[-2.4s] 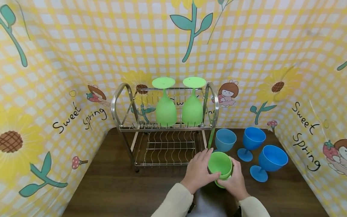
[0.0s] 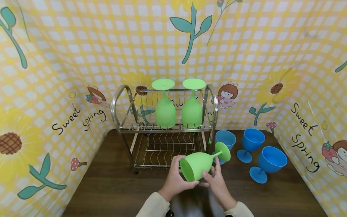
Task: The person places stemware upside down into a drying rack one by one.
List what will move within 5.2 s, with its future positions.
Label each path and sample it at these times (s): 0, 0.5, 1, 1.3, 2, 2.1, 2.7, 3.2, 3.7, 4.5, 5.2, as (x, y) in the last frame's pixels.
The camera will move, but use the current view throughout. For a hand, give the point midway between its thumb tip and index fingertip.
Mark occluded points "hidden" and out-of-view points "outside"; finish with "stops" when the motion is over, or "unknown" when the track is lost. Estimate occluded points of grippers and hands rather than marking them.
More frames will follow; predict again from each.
green plastic goblet: (201, 163) (203, 165) (202, 165) (204, 163) (199, 155) (199, 153) (189, 147) (179, 131) (170, 119) (145, 105) (135, 103)
left hand: (186, 167) (189, 173) (188, 176) (189, 176) (146, 148) (132, 144) (108, 138) (118, 138) (119, 136) (121, 139) (123, 139)
right hand: (203, 161) (204, 161) (199, 160) (201, 158) (199, 153) (198, 152) (191, 147) (179, 131) (168, 119) (139, 106) (129, 105)

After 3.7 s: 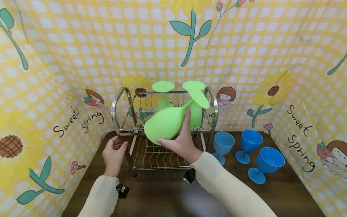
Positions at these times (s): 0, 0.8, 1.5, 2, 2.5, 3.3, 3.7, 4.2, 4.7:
green plastic goblet: (170, 121) (145, 107) (135, 105) (135, 111) (136, 111) (138, 110) stops
left hand: (118, 138) (120, 142) (122, 141) (122, 141) (123, 142) (123, 143) (122, 143) (117, 146) (131, 163)
right hand: (169, 121) (139, 109) (129, 107) (130, 109) (132, 109) (133, 108) (134, 108) (145, 137) (180, 168)

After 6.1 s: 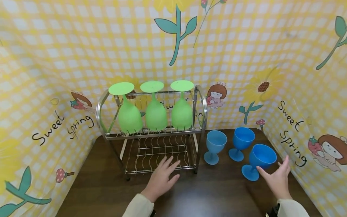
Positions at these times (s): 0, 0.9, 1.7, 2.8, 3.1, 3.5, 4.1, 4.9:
blue plastic goblet: (260, 160) (259, 159) (254, 162) (211, 172) (198, 173) (186, 179) (180, 184) (181, 184)
left hand: (173, 167) (185, 168) (187, 166) (188, 167) (179, 167) (169, 171) (168, 181) (171, 182)
right hand: (266, 159) (255, 157) (249, 160) (205, 172) (192, 173) (179, 176) (173, 182) (174, 182)

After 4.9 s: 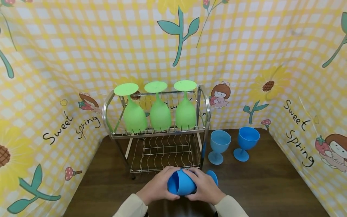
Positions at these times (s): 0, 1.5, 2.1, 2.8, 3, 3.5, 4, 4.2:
blue plastic goblet: (185, 183) (187, 178) (189, 178) (190, 175) (189, 175) (189, 171) (185, 169) (183, 166)
left hand: (174, 181) (170, 187) (171, 189) (165, 186) (157, 183) (132, 168) (109, 152) (111, 148)
right hand: (178, 181) (187, 174) (187, 174) (187, 171) (185, 171) (184, 170) (178, 168) (176, 166)

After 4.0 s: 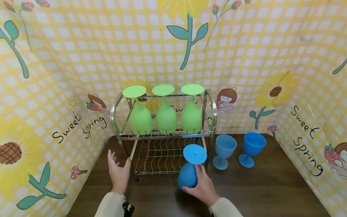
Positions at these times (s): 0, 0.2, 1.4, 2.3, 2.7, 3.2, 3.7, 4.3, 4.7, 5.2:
blue plastic goblet: (189, 172) (188, 169) (187, 158) (190, 153) (190, 151) (189, 155) stops
left hand: (115, 152) (117, 149) (117, 143) (117, 145) (119, 145) (119, 145) (118, 145) (119, 147) stops
right hand: (182, 171) (180, 169) (180, 158) (184, 151) (184, 152) (184, 156) (185, 157) (185, 166) (213, 159) (222, 150)

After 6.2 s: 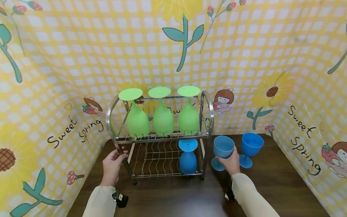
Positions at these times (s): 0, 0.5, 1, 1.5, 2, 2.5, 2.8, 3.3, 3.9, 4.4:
light blue plastic goblet: (223, 150) (223, 150) (224, 154) (223, 162) (221, 168) (218, 173) (212, 176) (200, 179) (187, 179) (185, 179)
left hand: (121, 150) (122, 150) (120, 153) (117, 161) (133, 161) (146, 159) (155, 159) (172, 170) (179, 174) (176, 175)
right hand: (218, 149) (218, 149) (221, 153) (219, 160) (217, 166) (213, 170) (207, 175) (195, 178) (180, 177) (176, 179)

